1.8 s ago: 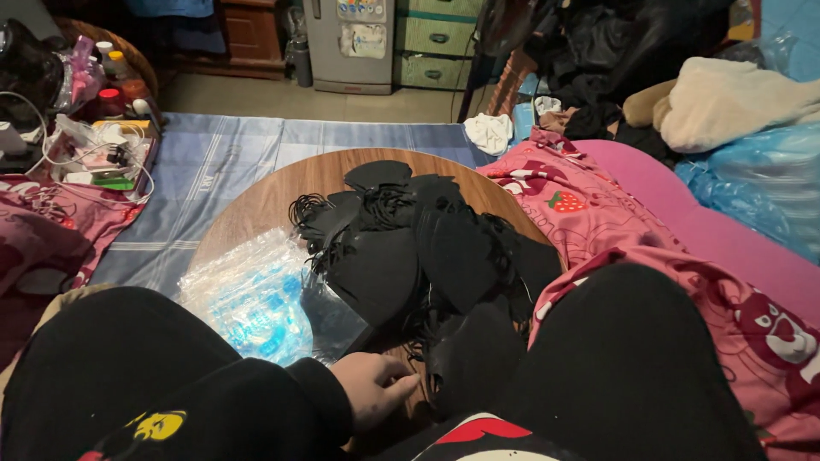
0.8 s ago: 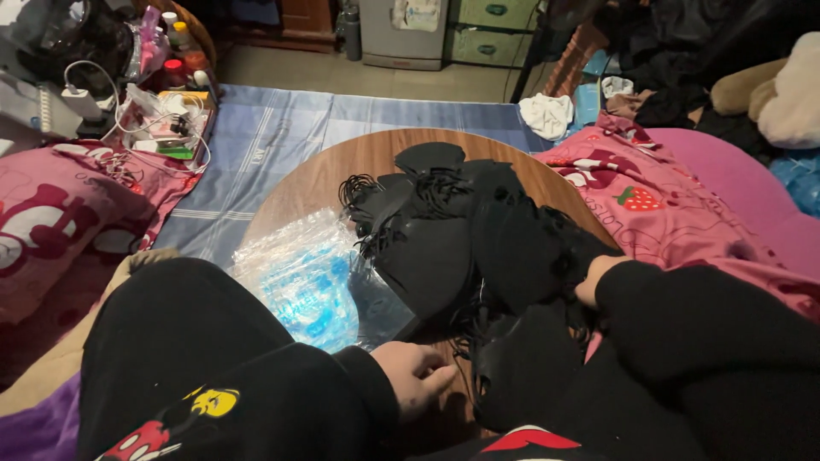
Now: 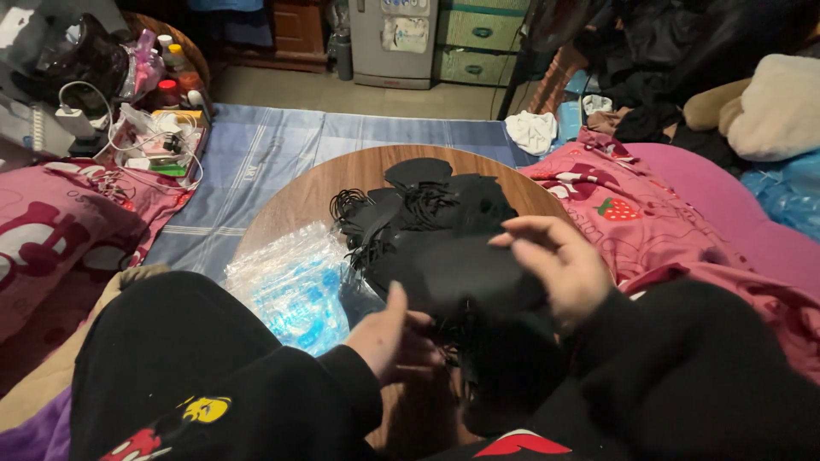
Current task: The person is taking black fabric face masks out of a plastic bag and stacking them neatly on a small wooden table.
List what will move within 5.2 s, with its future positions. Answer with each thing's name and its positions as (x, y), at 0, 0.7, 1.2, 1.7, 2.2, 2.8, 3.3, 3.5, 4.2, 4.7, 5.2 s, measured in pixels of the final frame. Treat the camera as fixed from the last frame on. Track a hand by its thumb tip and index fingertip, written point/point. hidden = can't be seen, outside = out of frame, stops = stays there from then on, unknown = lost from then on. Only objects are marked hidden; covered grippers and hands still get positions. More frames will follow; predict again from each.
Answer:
black fabric face mask: (464, 275) (444, 335) (427, 322) (426, 319) (427, 314) (409, 304) (403, 294) (403, 293) (414, 296) (422, 308) (435, 316)
black fabric face mask: hidden hidden (517, 260) (501, 264) (502, 274) (476, 280) (469, 294) (458, 311) (457, 305) (453, 318) (451, 323)
left hand: (393, 284)/(432, 326) (438, 336)/(446, 365) (424, 318)/(432, 343) (424, 313)/(431, 339) (423, 310)/(430, 334) (413, 288)/(431, 314) (441, 280)/(439, 311) (425, 286)/(443, 315) (439, 290)/(459, 331) (446, 303)/(454, 336) (441, 311)/(451, 347)
right hand: (521, 261)/(514, 224) (481, 291)/(488, 231) (511, 289)/(519, 235) (514, 271)/(524, 250) (501, 275)/(516, 262) (502, 256)/(511, 238) (487, 258)/(495, 236) (473, 280)/(470, 257) (472, 275)/(467, 258) (471, 282)/(462, 267) (467, 288)/(462, 276)

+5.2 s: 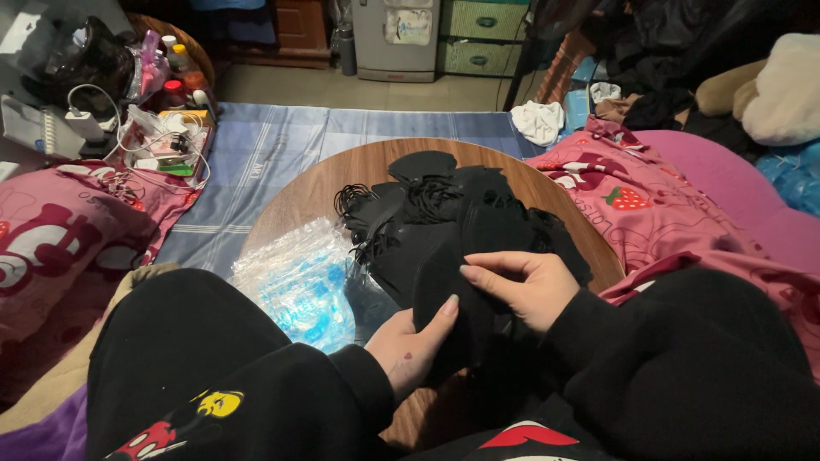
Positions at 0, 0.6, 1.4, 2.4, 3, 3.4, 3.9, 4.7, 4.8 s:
black fabric face mask: (442, 307) (426, 291) (428, 294) (418, 289) (422, 285) (438, 290) (409, 278) (425, 284) (424, 283)
black fabric face mask: hidden (513, 347) (513, 347) (510, 323) (494, 332) (484, 334) (471, 283) (463, 314) (462, 312)
left hand: (448, 302)/(458, 338) (420, 290)/(428, 318) (422, 293)/(428, 322) (411, 286)/(417, 307) (420, 287)/(416, 318) (435, 308)/(435, 331) (421, 289)/(424, 317) (446, 314)/(440, 334) (445, 315)/(440, 335)
right hand: (474, 278)/(469, 267) (507, 328)/(511, 295) (523, 348)/(522, 310) (511, 341)/(535, 309) (482, 298)/(482, 291) (470, 297)/(470, 291) (502, 264)/(495, 253) (476, 287)/(458, 257) (474, 288)/(456, 257)

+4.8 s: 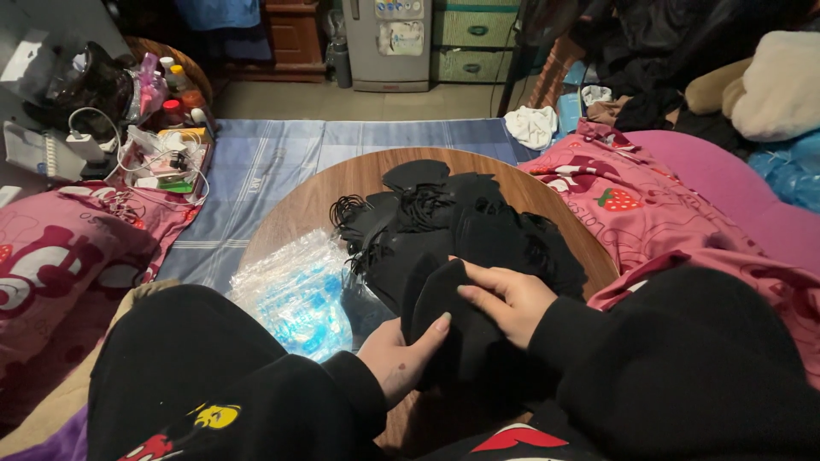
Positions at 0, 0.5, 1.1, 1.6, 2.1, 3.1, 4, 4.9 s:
black fabric face mask: (420, 292) (438, 312) (439, 331) (435, 317) (408, 291) (407, 292) (434, 307) (435, 314)
black fabric face mask: hidden hidden hidden hidden (508, 356) (507, 343) (488, 336) (478, 359)
left hand: (441, 323)/(438, 344) (440, 327)/(440, 354) (444, 334)/(446, 341) (436, 316)/(438, 352) (392, 276)/(414, 308) (396, 276)/(416, 305) (431, 327)/(441, 333) (446, 323)/(450, 360)
right hand: (470, 295)/(451, 265) (458, 302)/(452, 252) (445, 317)/(424, 278) (443, 316)/(432, 255) (482, 308)/(480, 280) (500, 308)/(511, 300) (473, 297)/(464, 287) (460, 335)/(451, 243)

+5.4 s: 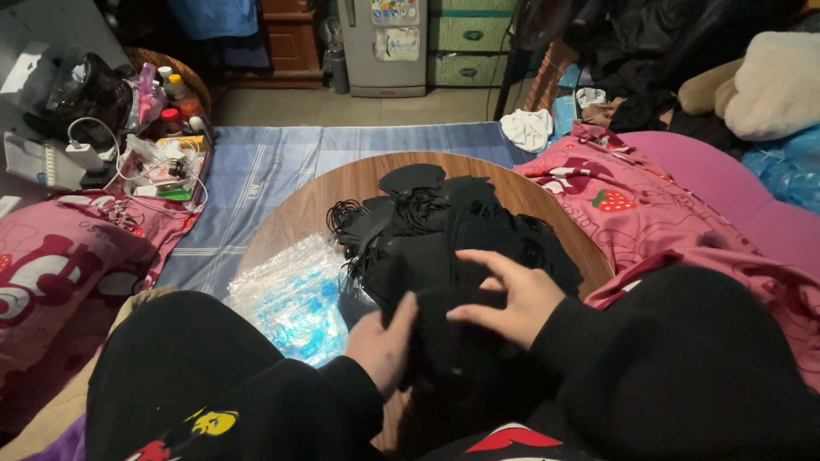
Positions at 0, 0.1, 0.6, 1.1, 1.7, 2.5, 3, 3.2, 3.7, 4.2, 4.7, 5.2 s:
black fabric face mask: (397, 295) (375, 288) (357, 286) (398, 292) (426, 312) (436, 316) (434, 319) (434, 320) stops
black fabric face mask: (459, 330) (448, 310) (431, 290) (457, 283) (448, 310) (448, 317) hidden hidden hidden hidden hidden hidden
left hand: (407, 299)/(420, 335) (386, 289)/(396, 314) (386, 264)/(389, 295) (415, 285)/(447, 314) (427, 296)/(446, 322) (428, 297)/(442, 325) (424, 298)/(440, 328) (425, 300)/(439, 331) (424, 302)/(440, 329) stops
right hand: (459, 321)/(461, 257) (462, 310)/(463, 264) (467, 288)/(477, 279) (483, 264)/(480, 250) (464, 281)/(456, 268) (459, 290)/(454, 279) (457, 296)/(454, 285) (456, 298)/(453, 286) (456, 301)/(453, 290) stops

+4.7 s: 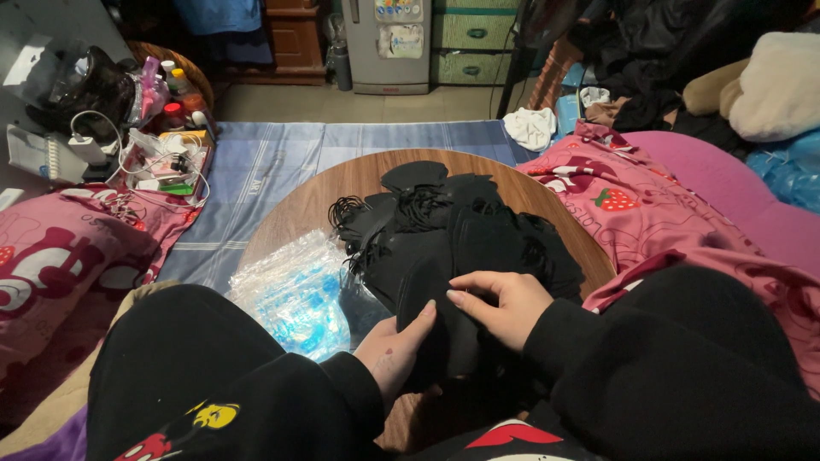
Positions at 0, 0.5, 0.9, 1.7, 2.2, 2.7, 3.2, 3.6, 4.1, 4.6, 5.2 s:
left hand: (428, 301)/(441, 332) (431, 302)/(441, 330) (432, 303)/(438, 329) (432, 310)/(442, 333) (435, 313)/(442, 335) stops

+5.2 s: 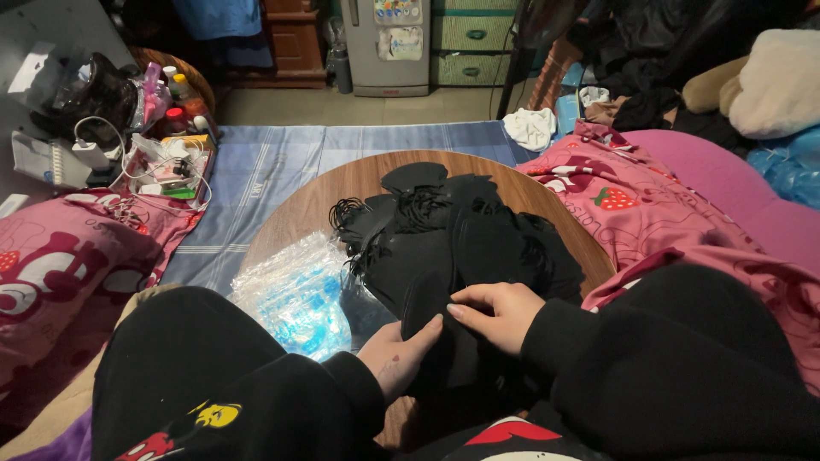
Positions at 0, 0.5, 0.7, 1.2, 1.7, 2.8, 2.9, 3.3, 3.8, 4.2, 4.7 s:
right hand: (459, 314)/(455, 304) (459, 314)/(456, 304) (459, 315)/(456, 307) (459, 316)/(455, 308) (460, 318)/(456, 310) (460, 322)/(458, 313) (460, 322)/(458, 314) (460, 322)/(458, 316) stops

